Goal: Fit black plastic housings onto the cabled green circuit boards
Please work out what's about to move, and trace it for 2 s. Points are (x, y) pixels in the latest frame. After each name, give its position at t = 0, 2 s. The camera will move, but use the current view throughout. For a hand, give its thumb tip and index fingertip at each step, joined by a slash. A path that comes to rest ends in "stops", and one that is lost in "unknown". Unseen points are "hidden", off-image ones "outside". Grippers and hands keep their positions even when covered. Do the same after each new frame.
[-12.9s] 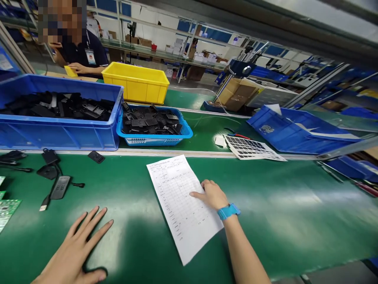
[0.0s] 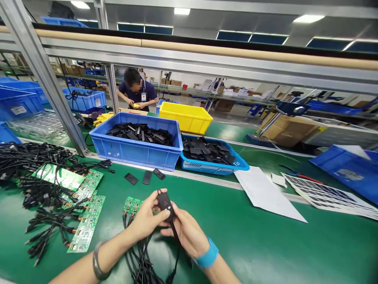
black housed adapter with USB cable: (165, 206) (158, 218)
left hand: (170, 209)/(165, 190) (166, 224)/(168, 219)

